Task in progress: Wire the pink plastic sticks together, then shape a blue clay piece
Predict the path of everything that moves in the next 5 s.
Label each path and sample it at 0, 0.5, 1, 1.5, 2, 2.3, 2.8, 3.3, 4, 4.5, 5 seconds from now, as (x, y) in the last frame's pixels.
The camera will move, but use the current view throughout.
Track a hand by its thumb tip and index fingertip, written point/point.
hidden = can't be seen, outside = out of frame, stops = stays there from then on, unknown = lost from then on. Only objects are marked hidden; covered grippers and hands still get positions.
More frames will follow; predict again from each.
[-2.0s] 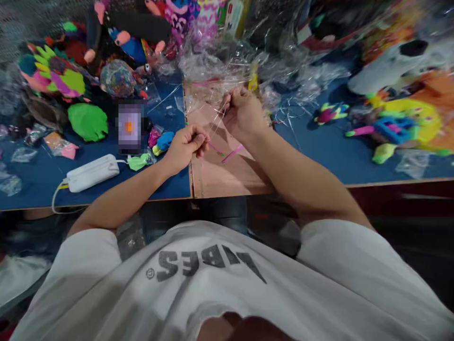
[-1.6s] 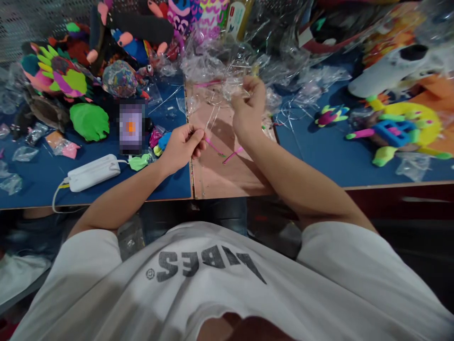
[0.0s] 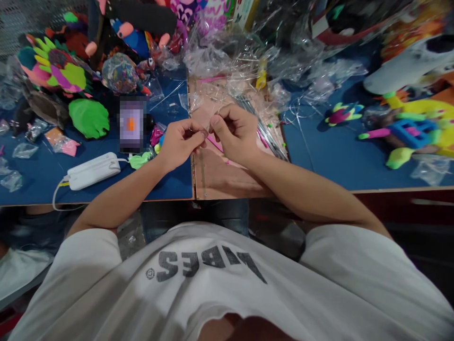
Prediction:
thin silver wire: (209, 127) (205, 130) (206, 128) (209, 119) (205, 121) (206, 123) (199, 126) (199, 128) (201, 122) (199, 121) (204, 126)
left hand: (212, 132)/(202, 138) (206, 130)/(195, 139) (216, 129)/(201, 139) (214, 122)/(202, 127) (205, 128)/(198, 124) (206, 136)/(203, 122) (204, 133)/(198, 134) (202, 134)/(196, 133) (199, 114)/(194, 125) (195, 115)/(191, 123) (203, 127)/(200, 130)
right hand: (214, 117)/(213, 130) (207, 127)/(207, 137) (210, 124)/(209, 135) (212, 120)/(210, 125) (206, 134)/(197, 124) (207, 140)/(198, 131) (203, 142)/(199, 140) (200, 136)/(205, 144) (206, 132)/(212, 133) (203, 125)/(207, 132) (205, 128)/(215, 132)

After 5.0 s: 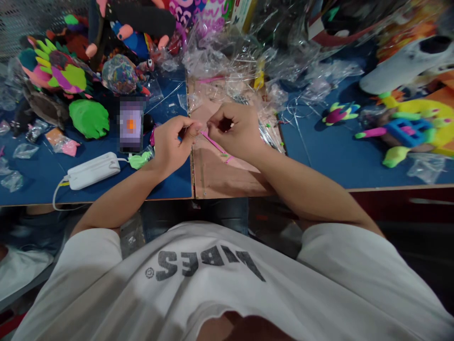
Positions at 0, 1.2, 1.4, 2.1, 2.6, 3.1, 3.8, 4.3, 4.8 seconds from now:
thin silver wire: (203, 126) (207, 123) (206, 120) (201, 124) (205, 125) (204, 125) (200, 127) (204, 129) (198, 144)
left hand: (201, 127)/(198, 130) (201, 129)/(202, 122) (200, 129)/(206, 118) (197, 124)/(201, 121) (195, 118)/(197, 117) (195, 122)/(196, 123) (196, 124)/(197, 121) (199, 124)/(199, 127) (196, 122)/(196, 122)
right hand: (204, 127)/(213, 132) (206, 121)/(213, 125) (202, 123)/(210, 126) (201, 125)/(203, 126) (200, 119)/(209, 115) (199, 122)/(206, 120) (198, 121)/(203, 126) (198, 121)/(208, 128) (200, 159)/(201, 158)

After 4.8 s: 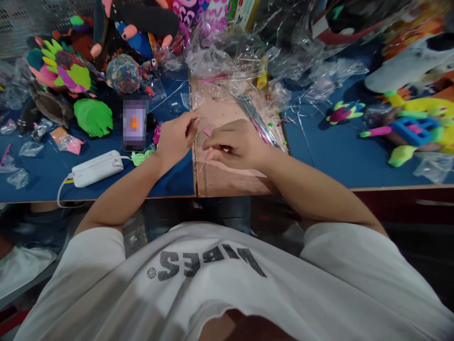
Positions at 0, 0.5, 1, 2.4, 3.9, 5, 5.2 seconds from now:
thin silver wire: (201, 142) (200, 131) (202, 130) (199, 129) (202, 126) (197, 121) (198, 123)
left hand: (199, 120)/(199, 120) (197, 113)/(196, 115) (196, 111)/(194, 112) unknown
right hand: (204, 156)/(204, 155) (205, 133)/(220, 137) (214, 123)/(205, 131) (200, 139)/(209, 140) (209, 132)/(208, 131) (214, 121)/(222, 125) (212, 123)/(215, 125)

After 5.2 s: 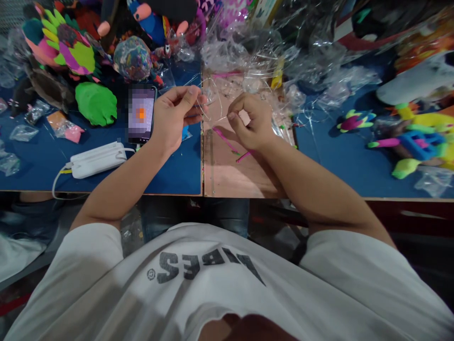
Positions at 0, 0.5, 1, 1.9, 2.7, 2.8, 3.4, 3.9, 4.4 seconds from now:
thin silver wire: (212, 117) (215, 127) (216, 123) (226, 130) (226, 127) (224, 128) (221, 127) (221, 131) (221, 126)
left hand: (200, 84)/(197, 94) (206, 97)/(203, 110) (210, 103)/(208, 113) (223, 110)/(217, 122) (227, 114)/(219, 123) (226, 112)/(218, 124) (227, 121)/(217, 133) (235, 119)/(218, 131) (225, 105)/(216, 119)
right hand: (227, 119)/(227, 122) (212, 141)/(218, 139) (215, 123)/(223, 124) (220, 121)/(221, 125) (221, 119)/(222, 121) (224, 118)/(220, 121) (224, 119)/(218, 124) (225, 122)/(222, 128) (227, 129)/(233, 125)

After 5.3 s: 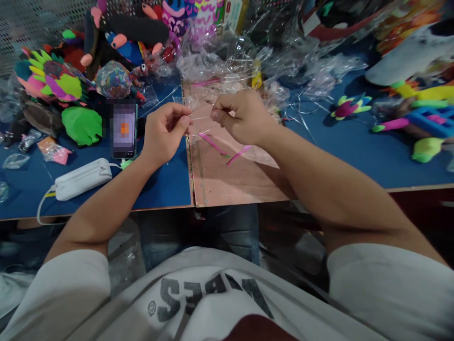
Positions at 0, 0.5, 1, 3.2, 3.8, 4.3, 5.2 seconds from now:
thin silver wire: (201, 121) (201, 122) (203, 126) (196, 114) (202, 124) (194, 126) (189, 136)
left hand: (192, 114)/(190, 116) (202, 120)/(197, 124) (202, 126)/(196, 130) (179, 95)/(177, 120) (200, 116)/(192, 127) (186, 111)/(191, 104) (176, 94)/(193, 104)
right hand: (209, 116)/(217, 123) (205, 126)/(213, 131) (209, 130)/(219, 137) (201, 115)/(212, 128) (204, 104)/(204, 130) (198, 113)/(201, 134) (188, 132)/(191, 147)

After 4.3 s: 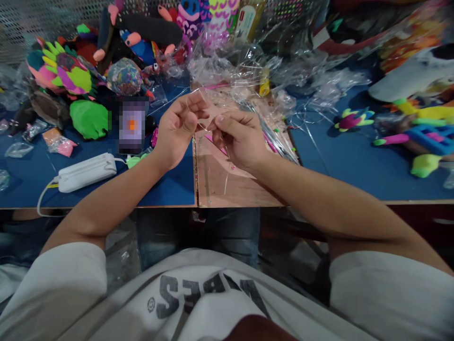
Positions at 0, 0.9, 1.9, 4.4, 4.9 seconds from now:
thin silver wire: (206, 125) (199, 134) (197, 133) hidden hidden
left hand: (201, 109)/(205, 102) (192, 92)/(206, 103) (200, 102)/(202, 107) (132, 164)/(135, 165) (129, 165)/(121, 155)
right hand: (212, 111)/(211, 134) (201, 129)/(201, 146) (196, 133)/(195, 145) unknown

